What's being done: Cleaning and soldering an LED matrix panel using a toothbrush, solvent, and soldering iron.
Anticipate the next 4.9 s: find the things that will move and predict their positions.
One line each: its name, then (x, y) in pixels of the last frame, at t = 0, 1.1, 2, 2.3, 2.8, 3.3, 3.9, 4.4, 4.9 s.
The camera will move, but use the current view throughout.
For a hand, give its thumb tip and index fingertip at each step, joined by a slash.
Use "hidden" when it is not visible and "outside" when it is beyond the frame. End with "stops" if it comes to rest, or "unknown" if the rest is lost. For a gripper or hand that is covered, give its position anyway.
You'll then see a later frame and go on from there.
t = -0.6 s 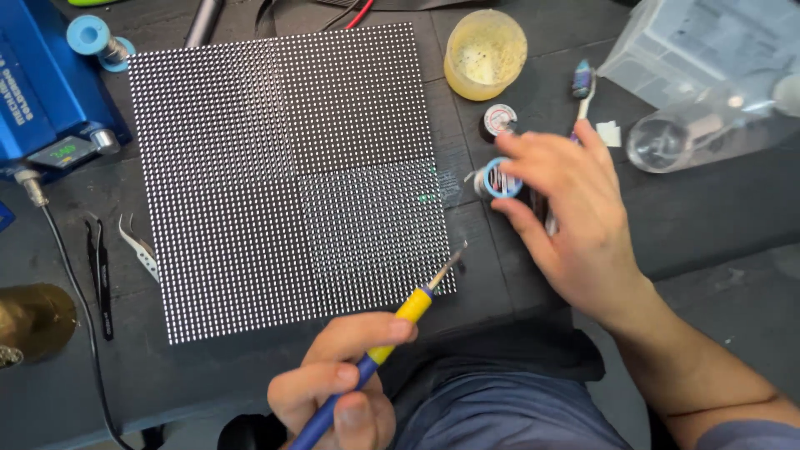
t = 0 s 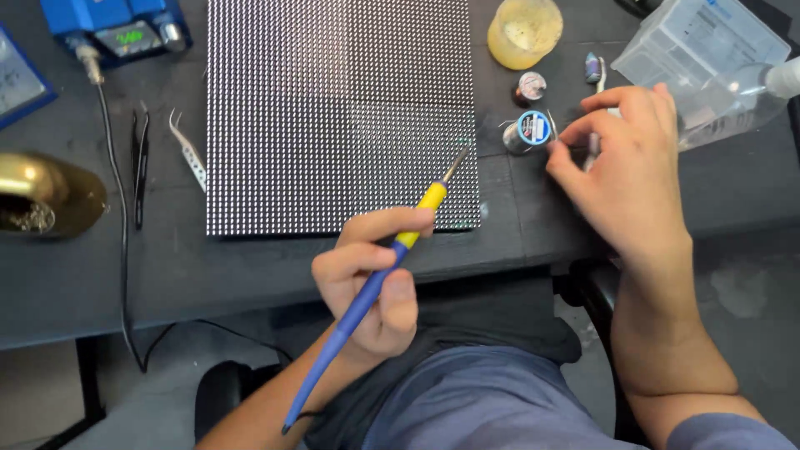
yellow and blue soldering iron: (410, 234) (417, 245) (434, 297) (434, 293) (435, 295) (439, 302) (444, 309) (445, 312) (447, 315)
silver perforated tweezers: (555, 135) (533, 170) (538, 205) (526, 202) (521, 200) stops
left hand: (394, 270)/(378, 260) (416, 237)/(432, 237) (440, 293)/(444, 296) (439, 287)/(444, 290) (438, 288)/(440, 297) (445, 297)/(446, 298) (448, 307)/(451, 305) (450, 312)/(452, 307) (452, 315)/(455, 311)
right hand: (554, 145)/(569, 140) (528, 156)/(527, 177) (507, 210)/(495, 201) (503, 206)/(481, 197) (498, 206)/(475, 197) stops

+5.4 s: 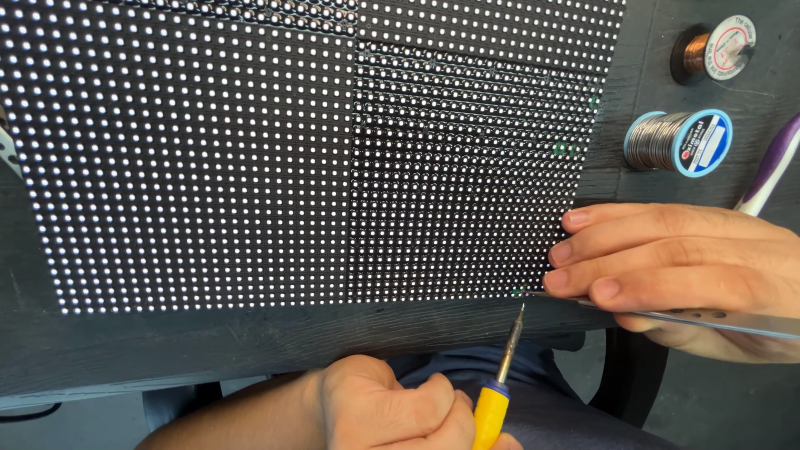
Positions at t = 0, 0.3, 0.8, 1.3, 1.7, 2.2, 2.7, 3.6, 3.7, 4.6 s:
left hand: (495, 425)/(502, 422) (502, 432)/(510, 427) (500, 424)/(508, 421) (504, 423)/(512, 415) (504, 424)/(511, 412) (503, 422)/(511, 409) (505, 425)/(513, 411) (503, 419)/(513, 407) (504, 421)/(514, 408) (496, 420)/(504, 421)

